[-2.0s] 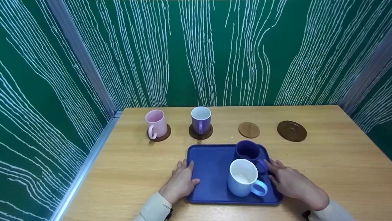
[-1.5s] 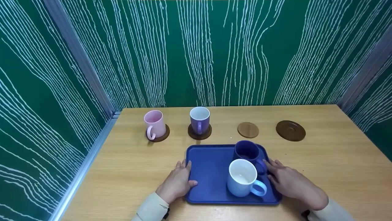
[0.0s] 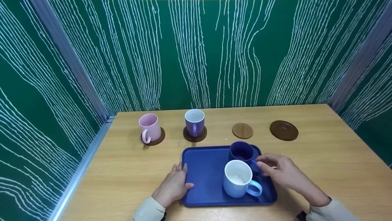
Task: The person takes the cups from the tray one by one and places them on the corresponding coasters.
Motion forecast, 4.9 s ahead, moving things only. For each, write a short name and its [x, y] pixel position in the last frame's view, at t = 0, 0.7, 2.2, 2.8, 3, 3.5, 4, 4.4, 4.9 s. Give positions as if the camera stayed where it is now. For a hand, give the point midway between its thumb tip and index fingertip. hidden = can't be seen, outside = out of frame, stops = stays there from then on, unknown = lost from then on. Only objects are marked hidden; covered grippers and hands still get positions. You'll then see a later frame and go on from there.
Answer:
dark blue mug: [242, 154] [242, 154] [258, 128] [255, 113] [253, 112] [250, 116] [247, 122] stops
right hand: [264, 160] [261, 166] [278, 139] [270, 121] [268, 120] [262, 122] [258, 126] [256, 127] [254, 128]

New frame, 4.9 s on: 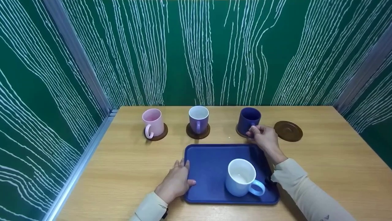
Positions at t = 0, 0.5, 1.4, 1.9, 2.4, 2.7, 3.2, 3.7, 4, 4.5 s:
right hand: [259, 127] [259, 127] [257, 127] [260, 126] [271, 123] [274, 125] [276, 133] [273, 154] [269, 169] [265, 183]

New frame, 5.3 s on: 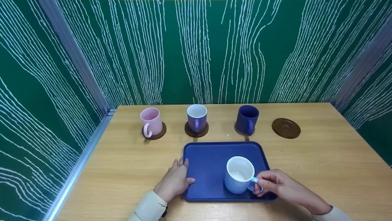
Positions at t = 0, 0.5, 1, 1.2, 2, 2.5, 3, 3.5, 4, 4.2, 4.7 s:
light blue mug: [239, 175] [239, 175] [238, 174] [240, 171] [256, 133] [273, 111] [284, 101] [291, 105] [293, 112] [293, 114] [292, 118]
right hand: [263, 183] [264, 184] [263, 183] [264, 180] [282, 143] [295, 124] [303, 111] [307, 112] [307, 118] [306, 120] [304, 124]

